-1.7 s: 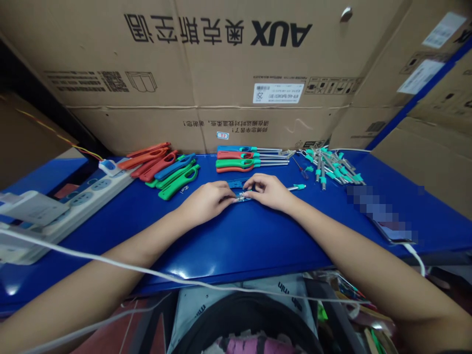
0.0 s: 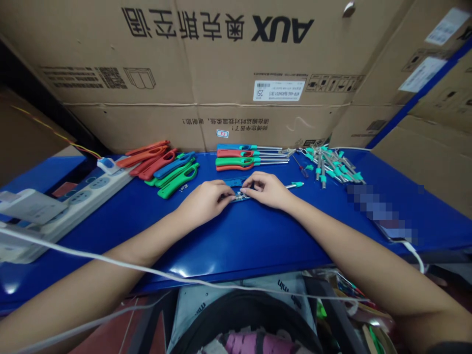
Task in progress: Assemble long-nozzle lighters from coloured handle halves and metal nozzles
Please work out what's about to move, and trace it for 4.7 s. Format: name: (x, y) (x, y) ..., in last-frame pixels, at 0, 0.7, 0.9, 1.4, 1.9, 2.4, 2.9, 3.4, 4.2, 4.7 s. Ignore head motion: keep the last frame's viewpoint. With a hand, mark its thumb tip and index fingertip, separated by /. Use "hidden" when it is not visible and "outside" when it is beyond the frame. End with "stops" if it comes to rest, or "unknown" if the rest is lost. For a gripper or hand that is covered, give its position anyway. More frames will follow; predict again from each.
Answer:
left hand: (234, 198)/(236, 199) (233, 198)/(236, 200) (233, 198)/(236, 200) (238, 199)/(240, 197) (243, 208)/(251, 197) (244, 208)/(252, 199) (243, 207)/(251, 197) (243, 207)/(251, 198) (244, 206)/(252, 199) (239, 205)/(252, 200)
right hand: (243, 190)/(244, 188) (253, 199)/(255, 195) (254, 197)/(254, 195) (254, 195)/(255, 194) (262, 194)/(255, 193) (262, 193)/(255, 194) (259, 193)/(257, 192) (265, 193)/(261, 195) (267, 194)/(261, 196) (261, 200)/(253, 202)

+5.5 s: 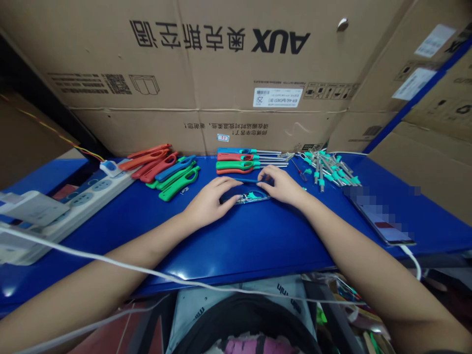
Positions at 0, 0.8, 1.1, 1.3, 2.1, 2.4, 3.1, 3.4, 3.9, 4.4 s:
blue lighter body with metal nozzle: (252, 198) (251, 199) (251, 200) (251, 200) (251, 200) (249, 191) (247, 190) (247, 190) (247, 192) (246, 194)
blue handle cover half: (243, 179) (242, 196) (242, 197) (242, 197) (244, 198) (242, 189) (241, 188) (239, 188) (239, 190) (241, 192)
left hand: (239, 197)/(244, 185) (237, 204)/(239, 193) (236, 206)/(240, 195) (237, 204)/(240, 195) (236, 205)/(237, 198) (235, 196)/(234, 192) (235, 194)/(235, 190) (237, 196)/(235, 190) (237, 198)/(238, 192) (239, 199)/(240, 190)
right hand: (259, 184)/(259, 182) (251, 201)/(247, 189) (252, 203)/(248, 192) (252, 203)/(248, 192) (252, 204)/(248, 192) (254, 193)/(252, 190) (251, 193)/(249, 189) (253, 190)/(251, 188) (252, 194)/(251, 193) (249, 195)/(248, 190)

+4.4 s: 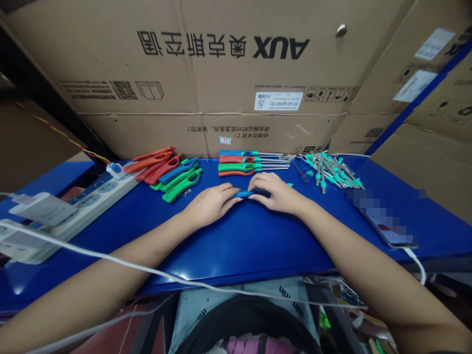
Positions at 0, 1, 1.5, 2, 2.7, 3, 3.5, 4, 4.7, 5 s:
blue lighter body with metal nozzle: (248, 196) (249, 192) (249, 191) (249, 197) (253, 197) (259, 200) (265, 202) (271, 208) (265, 209) (270, 206)
blue handle cover half: (243, 194) (243, 191) (239, 190) (240, 195) (246, 196) (249, 199) (254, 201) (262, 208) (256, 207) (260, 206)
small red-handled screwdriver: (302, 175) (302, 175) (302, 175) (302, 175) (302, 175) (302, 173) (301, 170) (237, 169) (233, 170) (252, 168)
left hand: (240, 201)/(242, 192) (235, 197)/(240, 191) (235, 194)/(234, 197) (233, 203)/(237, 198) (240, 205)/(244, 197) (237, 205)/(240, 195) (240, 208)/(244, 200) (247, 217)/(256, 206) (250, 216)/(256, 203) (244, 196)/(242, 181)
right hand: (251, 197)/(250, 192) (256, 190)/(252, 189) (257, 192)/(256, 191) (256, 199)/(255, 201) (259, 200)/(261, 201) (272, 193)/(276, 193) (300, 177)/(303, 176) (251, 161)/(250, 166) (247, 158)/(246, 165) (269, 143)/(264, 159)

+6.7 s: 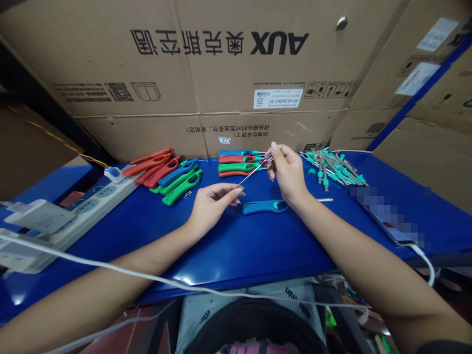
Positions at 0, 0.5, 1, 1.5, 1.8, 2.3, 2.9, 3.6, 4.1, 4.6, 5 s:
blue lighter body with metal nozzle: (274, 206) (274, 206) (274, 206) (272, 206) (272, 206) (271, 207) (269, 207) (263, 208) (265, 209) (269, 208) (269, 207)
small red-handled screwdriver: (257, 168) (259, 169) (253, 178) (251, 179) (253, 180) (251, 184) (249, 185) (249, 185) (248, 187) (250, 187) (252, 187)
left hand: (244, 190)/(243, 189) (245, 192)/(244, 191) (251, 201)/(248, 202) (251, 206)/(250, 208) (252, 208)/(251, 202) (249, 214)/(253, 202) (250, 215)/(250, 204) stops
right hand: (272, 140)/(268, 158) (273, 139)/(270, 158) (262, 156)/(255, 161) (251, 170)/(242, 150) (247, 174)/(245, 157) (245, 178)/(241, 161) (244, 182)/(238, 165) (246, 185)/(234, 170) (248, 179)/(234, 173) (243, 181)/(237, 176) (242, 182)/(239, 175)

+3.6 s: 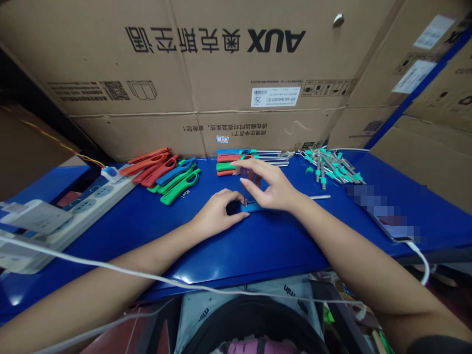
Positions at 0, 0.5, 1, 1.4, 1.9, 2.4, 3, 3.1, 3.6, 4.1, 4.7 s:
right hand: (243, 183)/(231, 168) (245, 178)/(231, 172) (241, 179)/(234, 174) (239, 181)/(236, 174) (242, 180)/(235, 179) (243, 177)/(228, 169) (238, 180)/(232, 175) (236, 187)/(236, 179) (240, 183)/(235, 178) (243, 173)/(235, 173) (240, 177)/(228, 175)

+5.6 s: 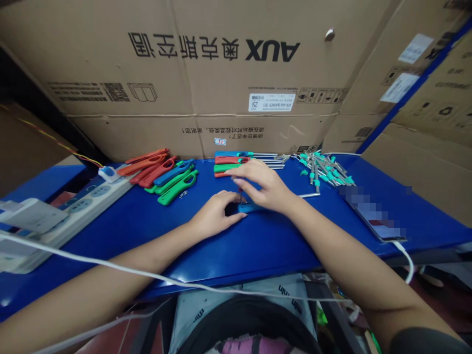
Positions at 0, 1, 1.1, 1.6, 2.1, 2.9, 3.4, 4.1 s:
blue lighter body with metal nozzle: (255, 207) (250, 209) (251, 208) (259, 200) (243, 148) (243, 151) stops
blue handle cover half: (247, 207) (244, 208) (244, 207) (248, 201) (231, 148) (233, 150) (235, 151) (230, 151)
small red-handled screwdriver: (241, 189) (239, 196) (245, 197) (324, 158) (314, 166) (304, 166) stops
left hand: (246, 214)/(244, 206) (245, 214)/(242, 207) (244, 214)/(243, 206) (237, 208)/(243, 199) (221, 154)/(226, 145) (224, 153)/(224, 148) (224, 151)/(223, 147) (190, 174)/(183, 168)
right hand: (236, 183)/(227, 182) (229, 187)/(224, 192) (233, 184)/(229, 188) (308, 157)/(306, 158) (295, 174)/(293, 171) (291, 180)/(290, 177) (294, 180)/(291, 176) (281, 175)/(277, 175)

